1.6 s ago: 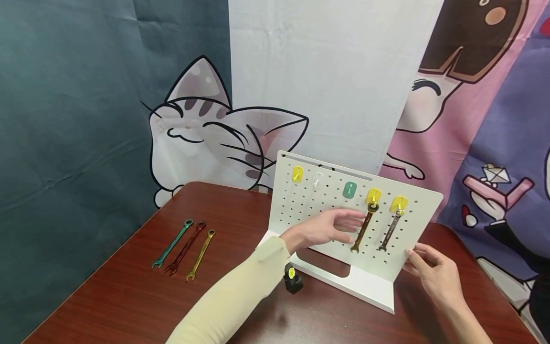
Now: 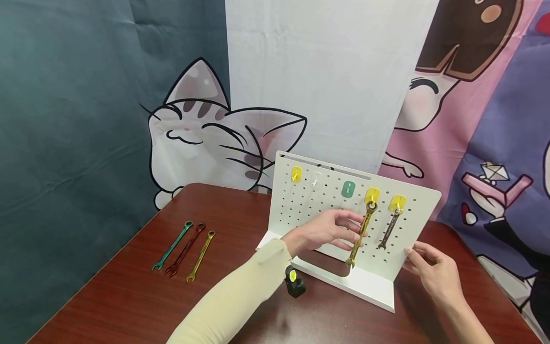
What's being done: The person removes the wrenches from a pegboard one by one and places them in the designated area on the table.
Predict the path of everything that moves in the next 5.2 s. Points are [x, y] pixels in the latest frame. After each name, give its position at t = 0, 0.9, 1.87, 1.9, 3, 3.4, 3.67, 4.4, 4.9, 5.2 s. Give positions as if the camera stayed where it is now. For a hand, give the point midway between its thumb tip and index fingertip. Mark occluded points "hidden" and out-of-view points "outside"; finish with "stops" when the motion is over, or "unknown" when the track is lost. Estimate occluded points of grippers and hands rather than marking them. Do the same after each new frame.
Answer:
gold combination wrench: [361, 234] [359, 234] [358, 235] [358, 235] [363, 233] [360, 232] [354, 232] [339, 242] [327, 247] [322, 248]
left hand: [364, 232] [366, 233] [367, 234] [366, 234] [373, 231] [371, 229] [364, 229] [347, 238] [334, 243] [328, 244]

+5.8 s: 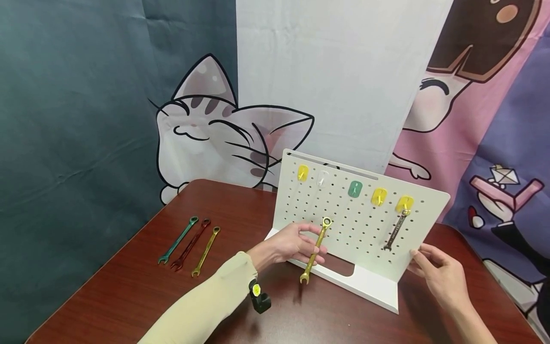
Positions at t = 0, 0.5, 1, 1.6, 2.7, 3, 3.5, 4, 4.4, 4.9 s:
gold combination wrench: [316, 249] [307, 250] [297, 250] [287, 251] [276, 252] [272, 253] [266, 252] [260, 250] [250, 249] [241, 247]
left hand: [323, 244] [313, 245] [303, 245] [292, 246] [281, 246] [276, 247] [270, 247] [263, 246] [254, 244] [244, 242]

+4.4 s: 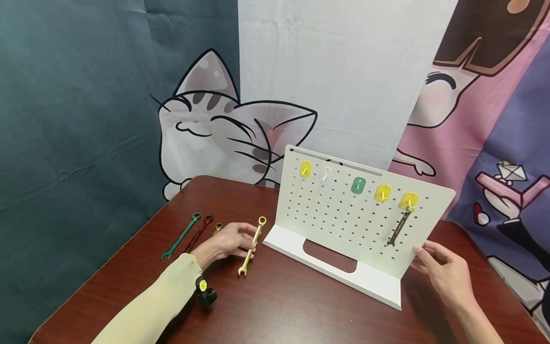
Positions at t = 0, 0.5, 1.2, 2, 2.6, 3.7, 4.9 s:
gold combination wrench: [253, 246] [243, 244] [231, 244] [226, 245] stops
left hand: [256, 240] [246, 239] [233, 241] [227, 242] [221, 240] [246, 213] [289, 209]

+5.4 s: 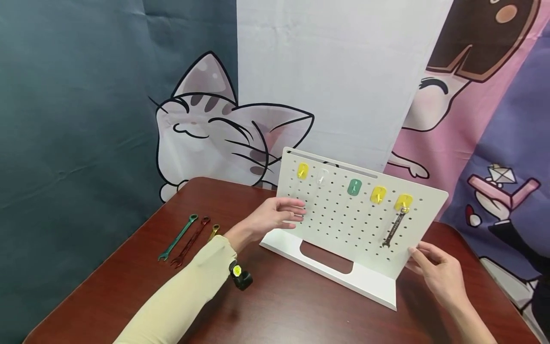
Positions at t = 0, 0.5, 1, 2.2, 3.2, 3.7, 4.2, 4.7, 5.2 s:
left hand: [299, 211] [312, 212] [327, 217] [358, 221] [374, 220] [387, 220] [394, 221] [399, 222] [400, 227]

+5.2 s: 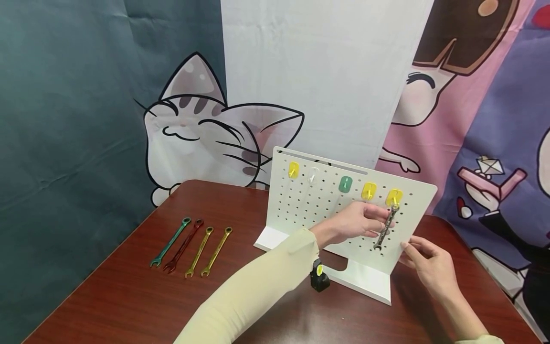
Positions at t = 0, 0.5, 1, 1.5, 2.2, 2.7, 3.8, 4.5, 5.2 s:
silver combination wrench: [386, 227] [388, 231] [387, 233] [388, 232] [388, 227] [373, 232] [341, 241] [327, 243] [310, 241]
left hand: [391, 223] [395, 226] [395, 225] [397, 224] [395, 218] [380, 220] [348, 232] [334, 234] [316, 232]

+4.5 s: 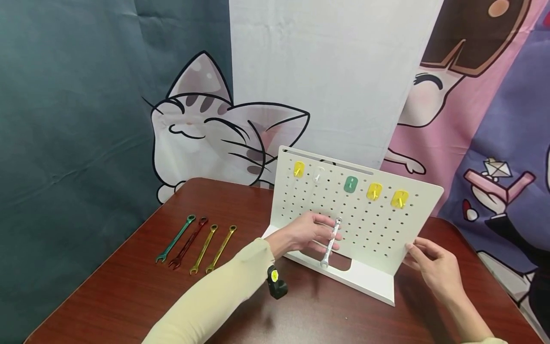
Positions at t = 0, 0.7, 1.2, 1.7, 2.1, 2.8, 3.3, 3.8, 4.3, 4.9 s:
silver combination wrench: [332, 243] [314, 241] [303, 241] [291, 241] [284, 241] [266, 240] [254, 240] [244, 243] [239, 245] [238, 246]
left hand: [339, 233] [320, 232] [308, 232] [297, 232] [288, 232] [269, 230] [258, 233] [248, 236] [243, 239] [241, 240]

